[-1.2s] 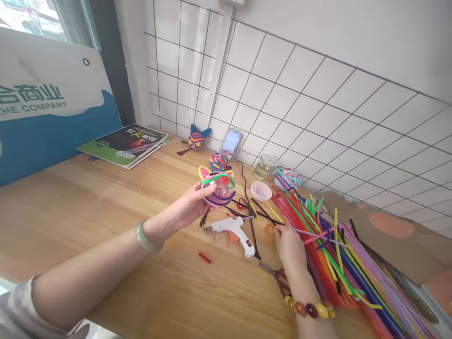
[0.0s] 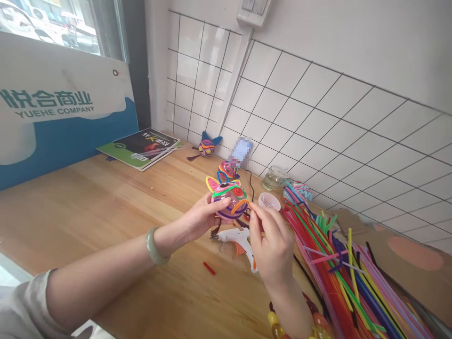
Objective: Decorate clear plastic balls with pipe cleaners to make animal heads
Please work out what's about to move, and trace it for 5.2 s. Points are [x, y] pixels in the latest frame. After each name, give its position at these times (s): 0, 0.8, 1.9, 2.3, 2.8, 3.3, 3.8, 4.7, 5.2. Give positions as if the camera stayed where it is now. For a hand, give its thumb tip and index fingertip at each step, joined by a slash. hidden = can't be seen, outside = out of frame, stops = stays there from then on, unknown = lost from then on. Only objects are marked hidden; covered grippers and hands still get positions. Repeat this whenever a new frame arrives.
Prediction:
clear ball animal head with pink and yellow ears: [230, 201] [233, 203] [233, 204] [234, 205] [233, 207] [235, 212] [235, 212] [232, 207] [231, 206]
orange pipe cleaner: [246, 202] [247, 203] [247, 203] [247, 203] [249, 221] [249, 213] [249, 213] [248, 213] [246, 235]
left hand: [232, 201]/[238, 195] [236, 208]/[243, 197] [236, 209]/[243, 199] [238, 212]/[244, 199] [238, 211]/[244, 201] [241, 219]/[245, 209] [241, 222]/[246, 212] [241, 217]/[244, 204] [242, 218]/[243, 204]
right hand: [256, 216]/[247, 205] [257, 215]/[249, 204] [256, 215]/[248, 205] [256, 215]/[248, 206] [252, 216]/[248, 205] [249, 214]/[249, 212] [249, 215]/[249, 215] [254, 216]/[246, 211] [251, 216]/[243, 208]

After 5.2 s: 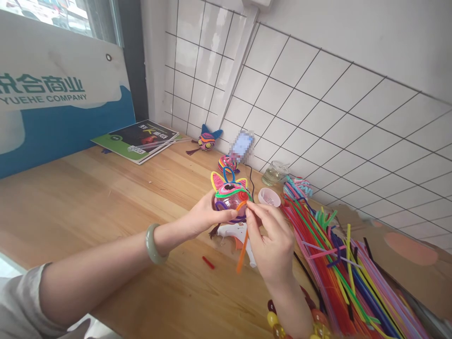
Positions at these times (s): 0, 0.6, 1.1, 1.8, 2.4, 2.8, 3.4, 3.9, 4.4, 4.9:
right hand: [252, 212]/[244, 204] [252, 213]/[247, 213] [252, 215]/[245, 212] [250, 216]/[239, 202] [249, 218]/[240, 200] stops

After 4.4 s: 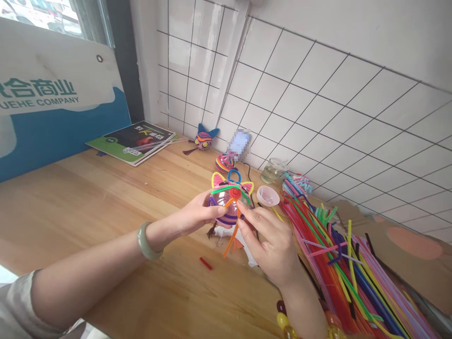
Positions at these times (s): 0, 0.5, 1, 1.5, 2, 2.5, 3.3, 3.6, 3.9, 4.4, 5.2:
clear ball animal head with pink and yellow ears: [230, 202] [230, 202] [229, 204] [230, 207] [230, 207] [227, 205] [227, 201] [226, 200] [224, 196] [217, 187] [220, 192]
white hot glue gun: [232, 233] [232, 233] [232, 233] [232, 233] [232, 233] [232, 233] [232, 233] [232, 233] [232, 233] [235, 232] [299, 233]
orange pipe cleaner: [236, 229] [236, 229] [235, 233] [235, 236] [236, 234] [232, 230] [232, 226] [232, 220] [229, 221] [223, 207] [227, 213]
left hand: [230, 211]/[239, 201] [230, 210]/[239, 199] [235, 216]/[240, 205] [236, 215]/[242, 205] [225, 204]/[240, 203] [237, 212]/[239, 206] [234, 222]/[234, 195] [233, 222]/[234, 193] [228, 216]/[229, 189] [219, 203]/[223, 179] [224, 219]/[224, 182]
right hand: [243, 221]/[234, 202] [243, 220]/[235, 202] [242, 220]/[239, 208] [244, 219]/[240, 210] [243, 219]/[238, 210] [244, 218]/[236, 211] [242, 224]/[236, 228] [242, 228]/[234, 232] [265, 220]/[259, 216] [238, 237]/[247, 253] [289, 244]/[285, 269]

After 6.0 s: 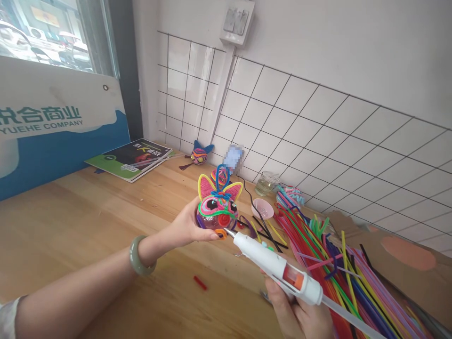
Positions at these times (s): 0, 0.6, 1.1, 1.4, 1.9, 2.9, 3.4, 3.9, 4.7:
clear ball animal head with pink and yellow ears: [217, 212] [218, 212] [218, 213] [218, 213] [218, 213] [218, 213] [218, 214] [216, 212] [224, 225]
white hot glue gun: [277, 269] [274, 270] [275, 270] [274, 270] [275, 270] [273, 270] [275, 269] [291, 246] [232, 275]
orange pipe cleaner: [221, 233] [221, 233] [222, 233] [222, 233] [222, 233] [221, 233] [222, 232] [222, 231] [230, 247]
left hand: [221, 239]/[222, 202] [221, 240]/[221, 204] [221, 239]/[221, 203] [221, 239]/[221, 204] [221, 239]/[220, 203] [221, 240]/[221, 204] [221, 239]/[221, 204] [221, 236]/[220, 202] [229, 251]/[229, 214]
right hand: [267, 279]/[266, 262] [263, 283]/[264, 257] [263, 281]/[263, 256] [265, 281]/[264, 256] [263, 281]/[263, 260] [263, 283]/[263, 260] [265, 282]/[266, 260] [291, 260]/[274, 272] [246, 255]/[249, 259]

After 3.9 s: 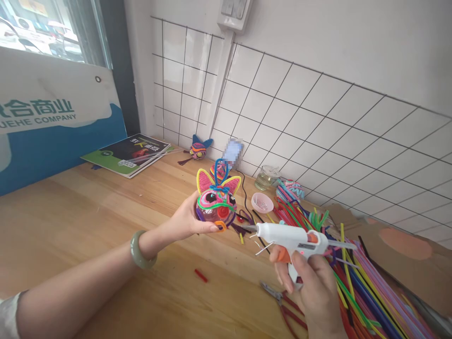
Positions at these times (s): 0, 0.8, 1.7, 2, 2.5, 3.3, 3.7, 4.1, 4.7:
clear ball animal head with pink and yellow ears: [215, 206] [224, 219] [229, 227] [229, 229] [230, 229] [231, 229] [232, 230] stops
white hot glue gun: [291, 239] [232, 269] stops
orange pipe cleaner: [221, 225] [230, 241] [227, 260] [228, 265] [228, 269] stops
left hand: [220, 230]/[220, 196] [229, 245]/[229, 208] [234, 256]/[233, 216] [233, 258]/[232, 217] [234, 258]/[231, 218] [234, 258]/[236, 218] [220, 239]/[237, 217] [235, 250]/[237, 221] [234, 251]/[241, 223]
right hand: [291, 252]/[274, 264] [246, 248]/[248, 252] [238, 248]/[236, 257] [238, 248]/[234, 257] [238, 248]/[235, 258] [238, 246]/[237, 257] stops

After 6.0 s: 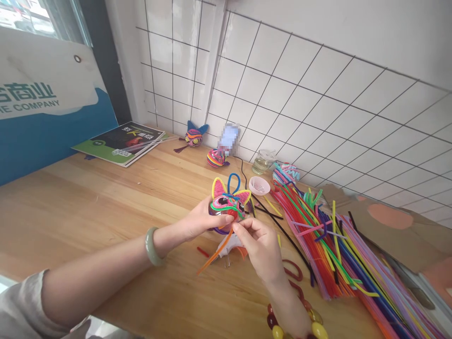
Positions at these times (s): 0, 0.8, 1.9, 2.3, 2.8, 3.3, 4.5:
clear ball animal head with pink and yellow ears: [227, 210] [221, 205] [220, 204] stops
orange pipe cleaner: [225, 241] [221, 231] [226, 209] stops
left hand: [235, 219]/[238, 207] [226, 200]/[232, 204] [225, 199]/[229, 205] [227, 199]/[230, 204] [224, 201]/[230, 203] [224, 201]/[229, 200] [225, 200]/[227, 197]
right hand: [233, 223]/[233, 233] [218, 228]/[231, 230] [234, 230]/[225, 214] [235, 231]/[226, 213] [234, 233]/[225, 214] [233, 234]/[224, 213] [230, 233]/[224, 217]

